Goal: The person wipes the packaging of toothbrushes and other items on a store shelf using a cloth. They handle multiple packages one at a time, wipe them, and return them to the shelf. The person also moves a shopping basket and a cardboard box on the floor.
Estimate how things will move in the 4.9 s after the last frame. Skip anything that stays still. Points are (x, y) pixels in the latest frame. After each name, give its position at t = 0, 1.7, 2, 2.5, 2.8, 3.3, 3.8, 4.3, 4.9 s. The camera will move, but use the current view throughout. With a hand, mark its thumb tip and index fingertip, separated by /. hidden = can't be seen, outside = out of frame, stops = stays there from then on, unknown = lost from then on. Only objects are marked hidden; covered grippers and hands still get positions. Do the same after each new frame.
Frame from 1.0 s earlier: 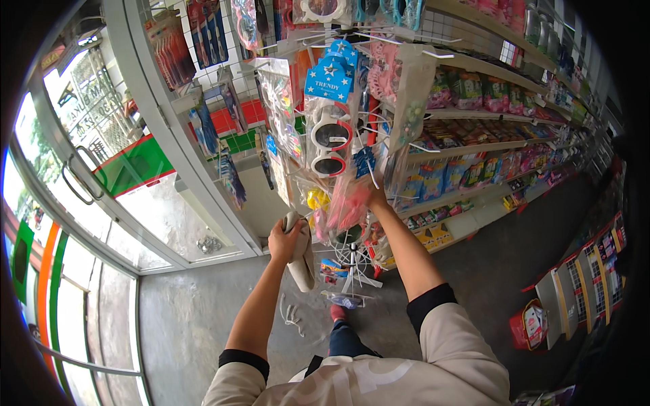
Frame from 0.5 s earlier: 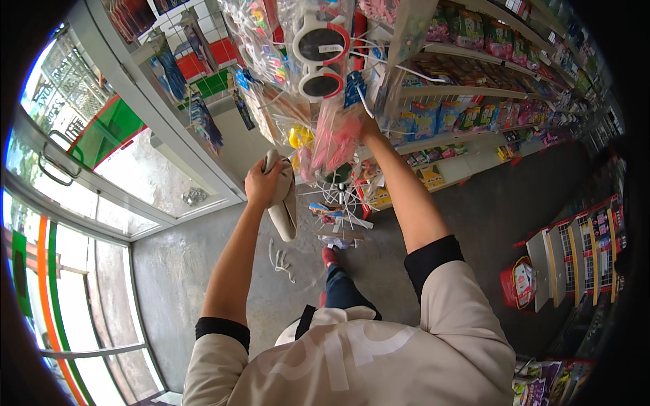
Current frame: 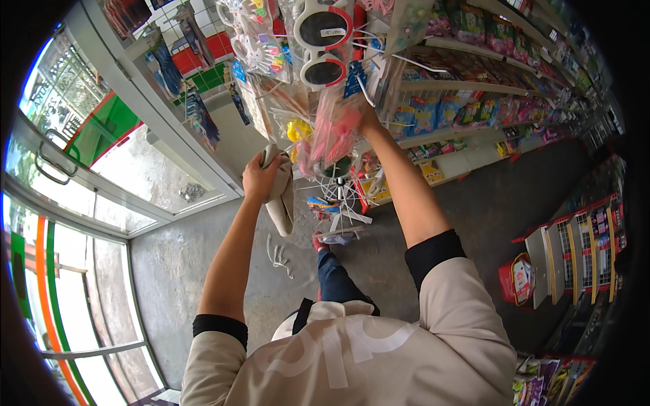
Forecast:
beige cloth: (279, 193) (287, 213) (287, 212) (405, 288) (448, 320) (446, 360) (440, 375) (432, 367) (425, 367)
white stool with cardboard-covered top: hidden hidden (452, 373) (452, 373) (452, 373) (452, 373) (446, 375) (432, 369) (427, 366)
white wire display rack with hanging accessories: (323, 89) (339, 102) (314, 101) stops
left hand: (280, 157)/(268, 157) (261, 194)/(267, 190) (248, 213)/(254, 201) (381, 262)/(385, 253) (449, 295)/(446, 294) (459, 358)/(456, 348) (458, 357)/(460, 350) (442, 346)/(442, 328) (437, 347)/(433, 336)
right hand: (338, 119)/(343, 111) (379, 123)/(368, 124) (402, 130)/(390, 123) (433, 277)/(415, 266) (458, 326)/(458, 316) (443, 374)/(440, 370) (423, 396)/(423, 400) (420, 388)/(422, 400) (413, 388)/(407, 398)

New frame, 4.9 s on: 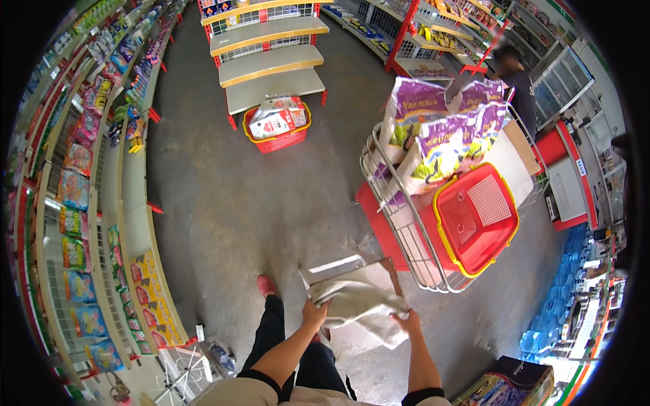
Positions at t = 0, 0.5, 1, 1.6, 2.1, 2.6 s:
beige cloth: (360, 306) (314, 272) (295, 183) (309, 142) stops
white stool with cardboard-covered top: (357, 307) (313, 274) (294, 183) (307, 143) stops
left hand: (329, 300)/(315, 299) (272, 265)/(268, 266) (256, 182)/(251, 186) (275, 138)/(271, 143) (278, 141)/(275, 147) (281, 139)/(280, 141)
right hand: (388, 317)/(406, 312) (350, 279)/(375, 274) (331, 188)/(353, 188) (340, 147)/(354, 149) (338, 144)/(351, 144) (352, 139)/(356, 137)

